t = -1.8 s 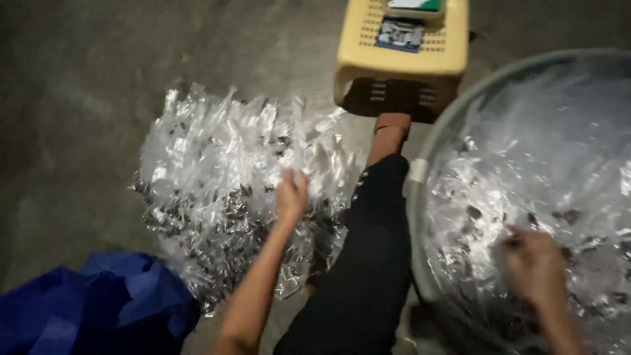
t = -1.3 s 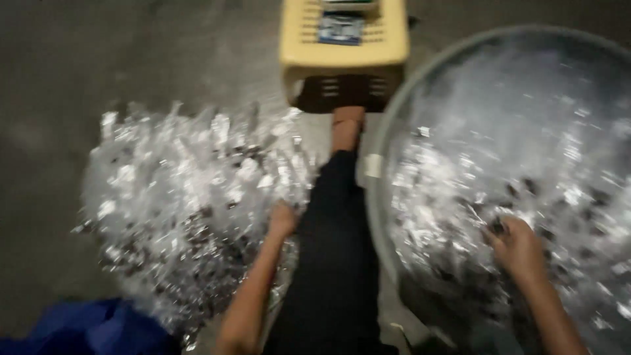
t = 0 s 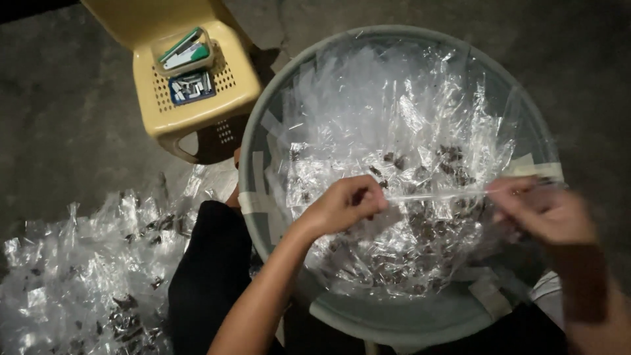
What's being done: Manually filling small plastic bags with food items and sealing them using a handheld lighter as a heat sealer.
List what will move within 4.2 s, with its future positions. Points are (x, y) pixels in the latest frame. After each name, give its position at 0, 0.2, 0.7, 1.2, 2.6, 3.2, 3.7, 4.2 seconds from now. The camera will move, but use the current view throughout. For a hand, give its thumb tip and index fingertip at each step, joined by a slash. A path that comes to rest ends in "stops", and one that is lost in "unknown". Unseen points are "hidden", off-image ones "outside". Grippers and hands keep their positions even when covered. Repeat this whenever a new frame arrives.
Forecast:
metal stapler with blue tip: (540, 192) (596, 204) (598, 203) (536, 185) (483, 186) (481, 180) (483, 186) (489, 188)
bunch of small clear filled bags: (434, 197) (477, 191) (483, 200) (442, 195) (414, 208) (426, 207) stops
left hand: (384, 206)/(381, 207) (392, 159)/(380, 148) (395, 121)/(393, 116) (414, 154)/(414, 136) (393, 162)/(418, 164) (444, 221)/(454, 183) (423, 202)/(429, 197) (414, 197)/(425, 204)
right hand: (500, 204)/(501, 218) (552, 190)/(550, 184) (543, 196)/(545, 185) (475, 187)/(482, 179) (437, 199)/(434, 186) (441, 189)/(437, 189) (449, 185)/(437, 155) (459, 178)/(455, 167)

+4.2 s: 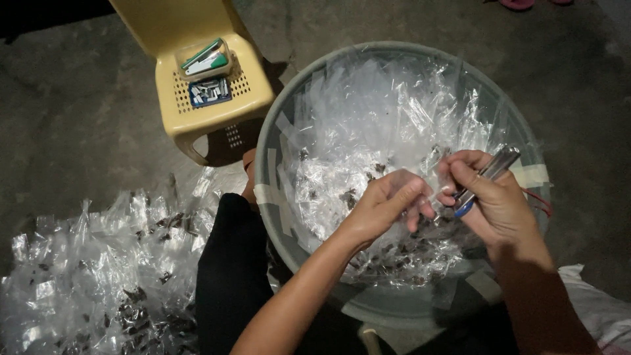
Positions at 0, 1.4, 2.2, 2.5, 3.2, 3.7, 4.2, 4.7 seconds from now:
metal stapler with blue tip: (487, 178) (572, 209) (504, 182) (489, 182) (430, 193) (453, 172) (490, 162) (481, 154)
bunch of small clear filled bags: (430, 195) (470, 203) (433, 196) (421, 208) (391, 200) (398, 233) (212, 234) hidden
left hand: (419, 185)/(429, 194) (373, 199)/(370, 195) (406, 156)/(406, 136) (431, 190)/(429, 154) (386, 194)/(392, 221) (384, 263)/(379, 270) (223, 263)/(218, 264) (253, 133)/(253, 123)
right hand: (460, 169)/(457, 160) (529, 196)/(529, 200) (459, 190)/(460, 174) (442, 195)/(434, 185) (414, 172)/(404, 163) (458, 132)/(439, 170) (470, 159)/(472, 161) (460, 144)/(465, 142)

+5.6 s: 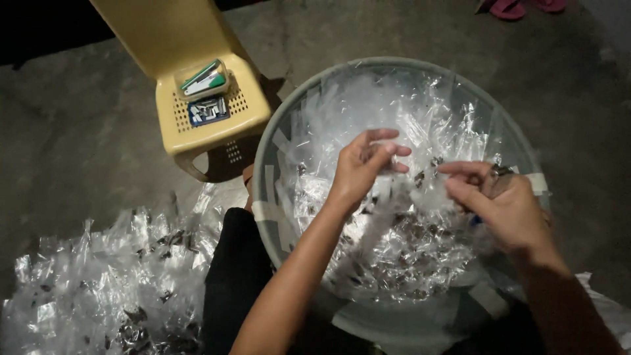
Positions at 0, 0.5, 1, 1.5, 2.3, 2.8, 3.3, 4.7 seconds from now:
metal stapler with blue tip: (492, 187) (476, 177) (458, 191) (460, 196) (517, 196) (474, 201) (446, 216) (459, 237)
bunch of small clear filled bags: (432, 192) (423, 196) (406, 211) (410, 217) (428, 192) (421, 219) (401, 238) (388, 242)
left hand: (392, 149)/(395, 134) (408, 195)/(406, 182) (405, 200)/(398, 176) (395, 211)/(408, 224) (314, 201)/(291, 188) (337, 193)/(339, 191) (332, 203)/(335, 199) (371, 230)/(366, 211)
right hand: (452, 188)/(444, 175) (450, 167)/(447, 157) (420, 204)/(411, 179) (426, 206)/(414, 171) (468, 195)/(475, 195) (433, 210)/(433, 203) (415, 230)/(411, 218) (413, 246)/(407, 198)

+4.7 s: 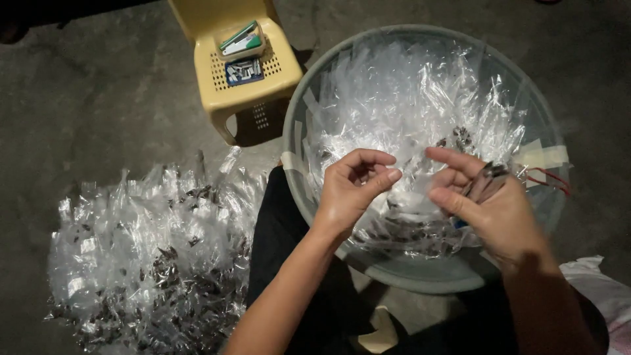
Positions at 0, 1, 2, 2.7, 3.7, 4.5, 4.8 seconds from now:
metal stapler with blue tip: (480, 189) (467, 164) (448, 230) (428, 289) (469, 200) (474, 179) (478, 174)
bunch of small clear filled bags: (412, 192) (406, 186) (238, 210) (240, 202) hidden hidden hidden
bunch of small clear filled bags: hidden hidden hidden hidden (425, 206) (425, 187) (425, 194)
left hand: (397, 179)/(393, 163) (408, 186)/(418, 210) (228, 227)/(232, 224) (257, 223)/(235, 215) (328, 167)/(319, 169) (423, 174)/(414, 170) (417, 187)/(415, 184)
right hand: (436, 196)/(432, 155) (420, 161)/(430, 150) (440, 235)/(462, 244) (424, 302)/(404, 275) (456, 206)/(441, 212) (444, 179)/(437, 157) (443, 173)/(443, 165)

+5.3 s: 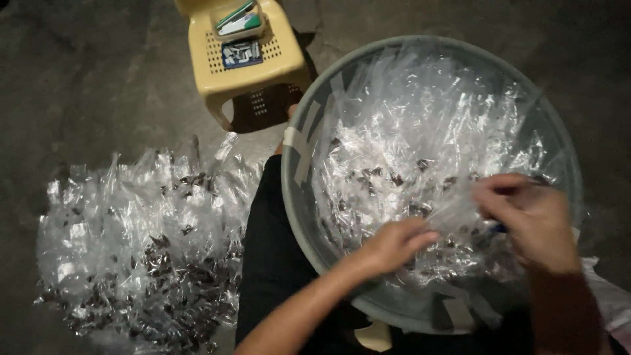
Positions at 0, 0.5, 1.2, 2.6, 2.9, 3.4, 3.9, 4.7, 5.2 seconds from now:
metal stapler with blue tip: (523, 202) (543, 205) (485, 183) (482, 181) (489, 181) (457, 172) (462, 166) (444, 173) (504, 174)
bunch of small clear filled bags: (449, 215) (463, 195) (424, 205) (424, 183) (425, 194) (415, 186) (412, 219) (223, 216) hidden
left hand: (433, 236)/(434, 240) (327, 148)/(327, 145) (419, 197)/(426, 180) (409, 152)/(414, 145) (433, 180)/(425, 149) (411, 185)/(421, 207) (413, 235)/(401, 252) (232, 229)/(216, 227) (374, 126)/(354, 124)
right hand: (482, 199)/(478, 192) (497, 205)/(504, 204) (446, 190)/(445, 179) (448, 180)/(449, 153) (443, 179)/(447, 168) (438, 149)/(437, 137) (456, 129)/(445, 165) (426, 164)/(421, 172) (487, 156)/(491, 148)

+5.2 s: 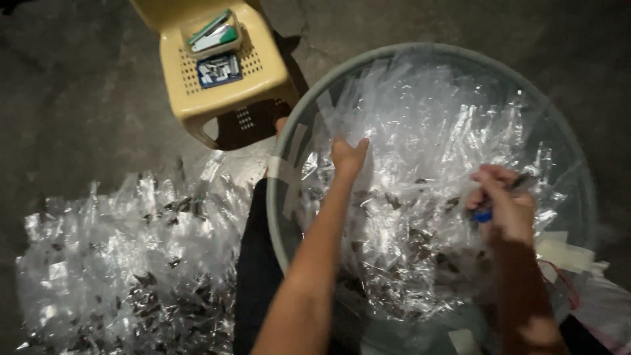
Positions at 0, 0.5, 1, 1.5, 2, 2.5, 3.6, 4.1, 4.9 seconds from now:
metal stapler with blue tip: (505, 195) (520, 202) (511, 209) (533, 219) (556, 234) (541, 227) (496, 231) (461, 203) (497, 192)
bunch of small clear filled bags: (456, 192) (453, 211) (435, 232) (437, 225) (470, 218) (461, 232) (421, 247) (416, 220) hidden
left hand: (365, 141)/(344, 140) (403, 156)/(406, 148) (417, 213)/(428, 207) (408, 236)/(401, 243) (358, 160)/(353, 159) (388, 145)/(392, 132) (419, 260)/(436, 200) (415, 225)/(420, 252) (278, 243)/(287, 260)
right hand: (485, 177)/(489, 168) (479, 193)/(479, 181) (461, 201)/(463, 193) (482, 224)/(479, 216) (503, 238)/(505, 231) (491, 230)/(485, 222) (447, 246)/(440, 230) (451, 177)/(445, 172) (493, 158)/(484, 173)

